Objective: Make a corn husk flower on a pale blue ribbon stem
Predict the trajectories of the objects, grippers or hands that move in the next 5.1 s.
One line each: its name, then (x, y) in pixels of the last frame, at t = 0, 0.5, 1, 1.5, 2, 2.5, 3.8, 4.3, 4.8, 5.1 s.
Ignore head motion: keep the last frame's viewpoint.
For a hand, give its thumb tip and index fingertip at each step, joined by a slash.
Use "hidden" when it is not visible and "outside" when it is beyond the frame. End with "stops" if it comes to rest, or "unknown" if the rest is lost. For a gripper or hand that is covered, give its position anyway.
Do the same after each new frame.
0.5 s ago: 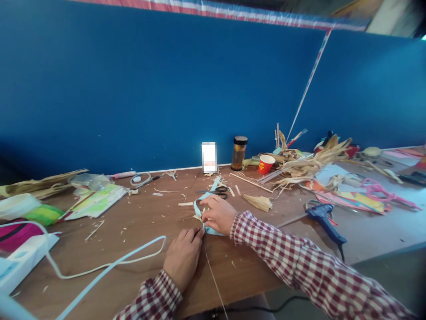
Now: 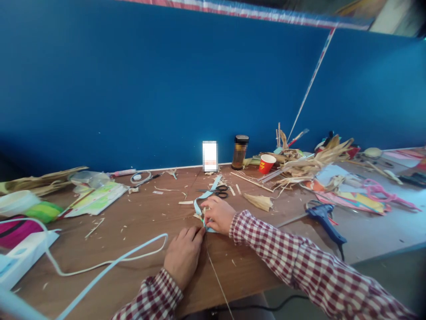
blue hot glue gun: (324, 216) (324, 216) (324, 216) (324, 216) (324, 216) (324, 216) (269, 224) (276, 241) (285, 261) (233, 224)
left hand: (198, 241)/(205, 229) (198, 242)/(205, 229) (199, 239)/(204, 228) (199, 239)/(204, 229) (191, 238)/(199, 226) (195, 237)/(197, 230) (205, 251)/(207, 243) stops
right hand: (206, 224)/(206, 223) (205, 222)/(206, 223) (210, 217)/(204, 219) (209, 221)/(203, 225) (209, 220)/(200, 220) (273, 218)/(271, 216) (270, 232)/(266, 237) unknown

